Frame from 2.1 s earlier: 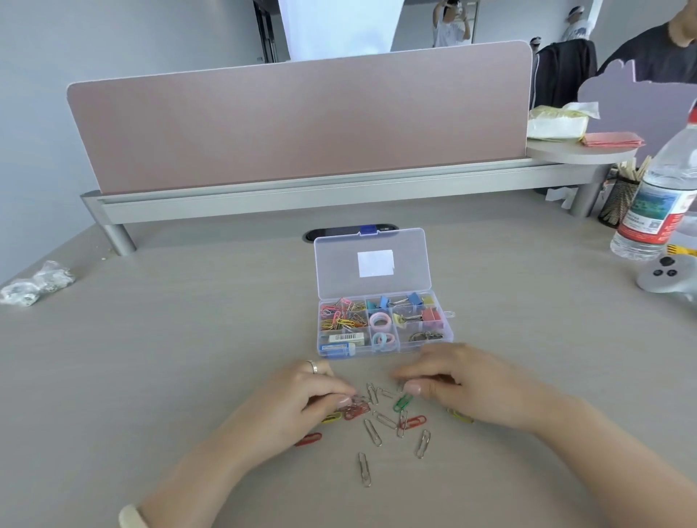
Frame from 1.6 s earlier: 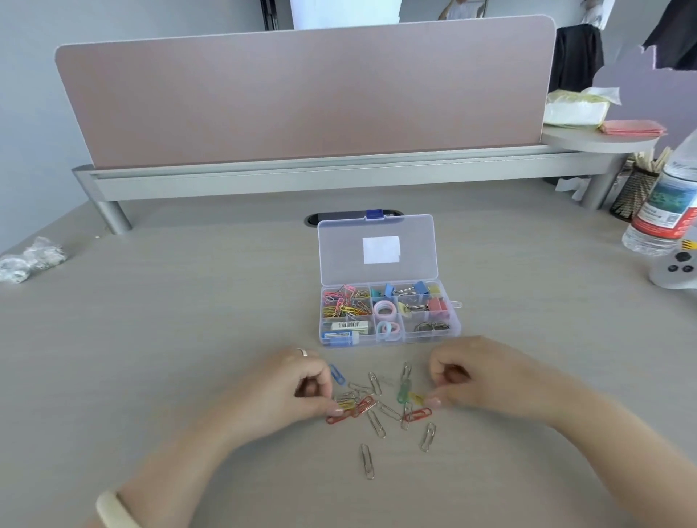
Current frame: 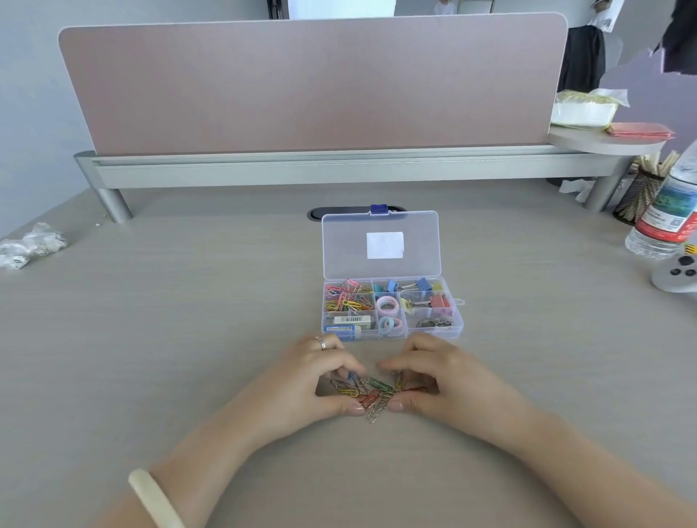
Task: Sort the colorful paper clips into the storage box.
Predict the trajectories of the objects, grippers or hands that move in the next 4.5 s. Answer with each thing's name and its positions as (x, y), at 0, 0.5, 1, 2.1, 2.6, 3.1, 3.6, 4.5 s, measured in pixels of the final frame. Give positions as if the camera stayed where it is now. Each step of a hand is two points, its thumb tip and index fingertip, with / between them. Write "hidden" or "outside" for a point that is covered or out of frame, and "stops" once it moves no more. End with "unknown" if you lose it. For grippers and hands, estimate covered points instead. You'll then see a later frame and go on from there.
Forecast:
bunch of green and silver paper clips: (390, 384) (391, 386) (386, 388) (395, 384) (404, 339) (339, 272) (342, 286) (339, 292)
bunch of blue, yellow and red paper clips: (354, 391) (357, 390) (366, 389) (364, 386) (369, 387) (365, 384) stops
bunch of yellow and red paper clips: (401, 385) (402, 385) hidden (421, 400) stops
left hand: (370, 410)/(374, 375) (373, 402)/(378, 384) (377, 391)/(377, 388) (375, 388)/(379, 384) (373, 381)/(377, 383) (369, 374)/(373, 377) stops
right hand: (381, 404)/(369, 362) (380, 400)/(380, 383) (380, 379)/(376, 375) (389, 376)/(390, 375) (397, 342)/(409, 350) (336, 277)/(342, 279) (350, 274)/(343, 273) (380, 279)/(352, 273)

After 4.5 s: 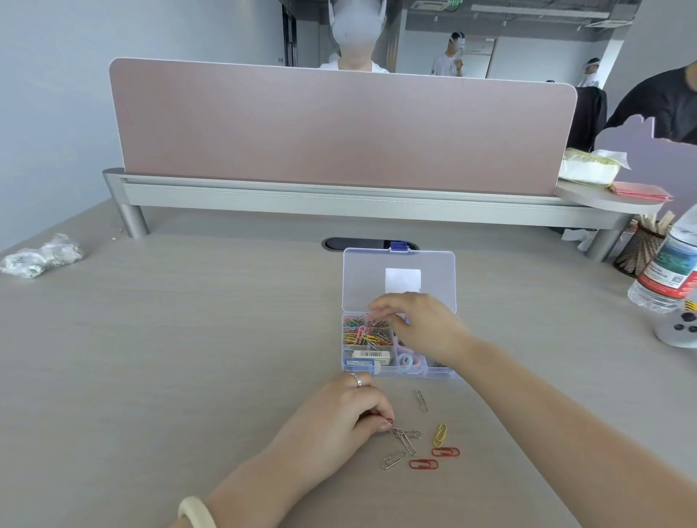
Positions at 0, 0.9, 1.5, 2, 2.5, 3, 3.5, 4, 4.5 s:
bunch of blue, yellow and red paper clips: (388, 421) (366, 315) (371, 328) hidden hidden hidden hidden hidden hidden
bunch of yellow and red paper clips: (442, 443) (442, 443) (442, 443) (442, 443) (431, 433) (413, 424) (423, 428) (428, 429) (418, 437)
red paper clip: (424, 464) (424, 464) (424, 464) (424, 464) (424, 464) (424, 464) (420, 456) (418, 444) (413, 452)
small bunch of silver paper clips: (392, 459) (392, 459) (392, 459) (392, 459) (410, 451) (355, 455) stops
left hand: (393, 415)/(396, 418) (364, 312)/(373, 310) (358, 325)/(366, 327) (408, 431)/(396, 398) (395, 436)/(389, 409) (394, 429)/(393, 428) (423, 461)/(413, 434) (417, 451)/(412, 416) (412, 431)/(403, 422)
right hand: (399, 314)/(371, 307) (422, 400)/(421, 399) (430, 392)/(422, 397) (456, 464)/(428, 392) (429, 436)/(413, 384) (421, 421)/(412, 410) (423, 464)/(400, 405) (420, 441)/(417, 426) (413, 426)/(414, 415)

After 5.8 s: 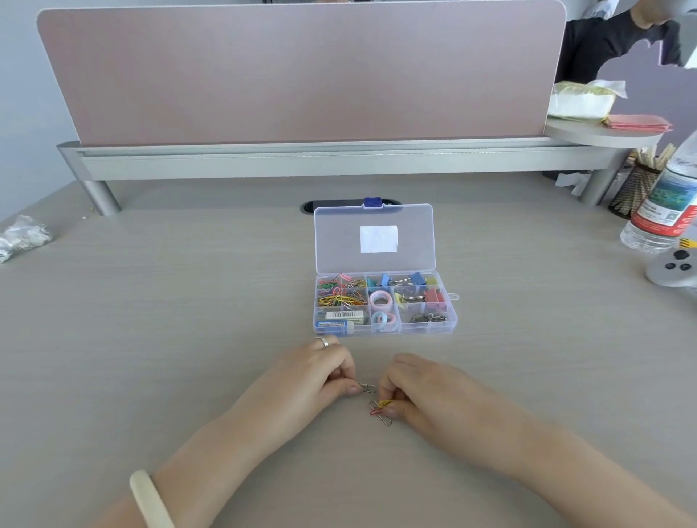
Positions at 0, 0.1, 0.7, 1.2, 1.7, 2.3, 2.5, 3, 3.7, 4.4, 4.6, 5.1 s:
bunch of silver paper clips: (366, 389) (366, 390) (357, 386) (350, 396) (336, 395) (332, 386) (334, 354) (341, 284) (329, 286) (330, 285) hidden hidden
bunch of yellow and red paper clips: (381, 406) (381, 407) (377, 405) (371, 401) (369, 394) (370, 383) (372, 386) (381, 374) (355, 268) (352, 278) hidden hidden
red paper clip: (377, 412) (376, 412) (368, 415) (358, 408) (358, 405) (358, 410) (358, 410) (358, 410) (358, 410) (358, 410) (358, 410) (361, 405)
left hand: (364, 377)/(352, 378) (365, 380)/(356, 376) (367, 395)/(376, 367) (358, 380)/(353, 374) (341, 387)/(326, 393) (338, 377)/(325, 384) (335, 350)/(325, 361) (334, 282)/(328, 290) (330, 289)/(334, 282) (317, 284)/(325, 280) (337, 328)/(340, 321) (331, 403)/(344, 366)
right hand: (369, 400)/(376, 391) (368, 401)/(375, 390) (359, 406)/(366, 391) (359, 391)/(362, 381) (362, 395)/(364, 388) (361, 379)/(364, 374) (366, 381)/(370, 376) (374, 368)/(389, 377) (354, 259)/(361, 265) (358, 263)/(351, 263) (356, 375)/(353, 359) (354, 408)/(364, 403)

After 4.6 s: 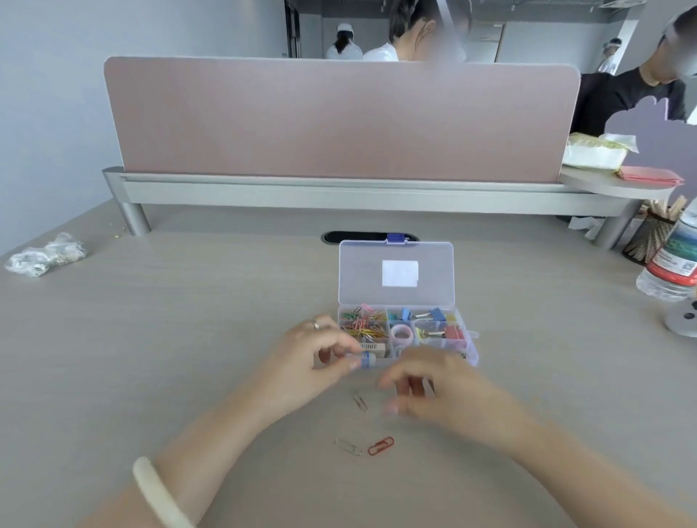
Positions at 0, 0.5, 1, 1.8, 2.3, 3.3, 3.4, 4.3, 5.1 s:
red paper clip: (380, 445) (383, 440) (385, 425) (386, 422) (386, 423) (375, 315) (369, 313) hidden hidden
small bunch of silver paper clips: (348, 446) (352, 448) (352, 443) (340, 424) (343, 424) (357, 302) (357, 308) (356, 309) hidden
left hand: (362, 360)/(365, 353) (354, 437)/(367, 399) (358, 434)/(354, 428) (338, 412)/(342, 412) (345, 413)/(346, 413) (354, 303)/(350, 307) (353, 306)/(351, 310) (357, 326)/(356, 324) (356, 325)/(357, 319)
right hand: (380, 409)/(377, 392) (378, 444)/(386, 439) (389, 414)/(399, 421) (389, 415)/(398, 422) (390, 415)/(398, 419) (384, 310)/(381, 314) (382, 310)/(372, 315) (379, 315)/(377, 321) (385, 319)/(383, 323)

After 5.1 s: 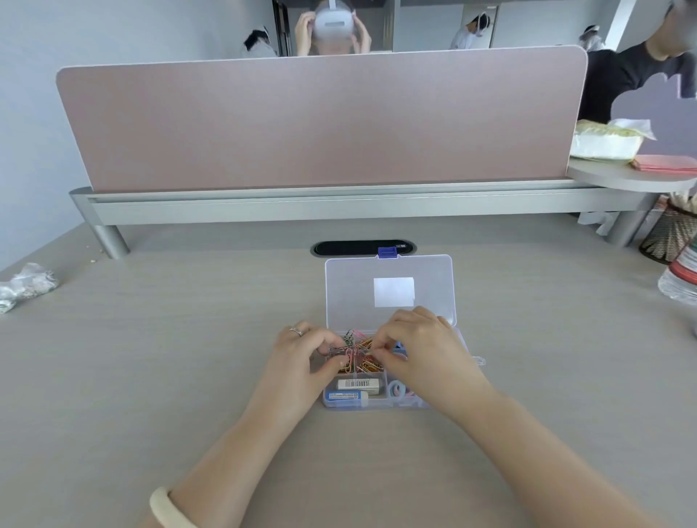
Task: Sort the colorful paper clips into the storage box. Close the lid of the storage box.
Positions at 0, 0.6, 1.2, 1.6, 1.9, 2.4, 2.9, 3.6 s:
clear plastic storage box with hinged lid: (395, 331) (395, 331) (395, 331) (395, 331) (395, 331) (395, 331) (399, 341) (391, 365)
left hand: (346, 357)/(346, 350) (347, 360)/(342, 366) (352, 360)/(353, 356) (344, 360)/(352, 355) (345, 338)/(351, 323) (335, 316)/(330, 286) (279, 287)/(305, 270) (379, 379)/(384, 354)
right hand: (377, 349)/(375, 354) (364, 347)/(354, 344) (353, 346)/(350, 348) (364, 343)/(359, 346) (363, 326)/(350, 316) (412, 273)/(416, 241) (495, 245)/(443, 262) (394, 408)/(387, 357)

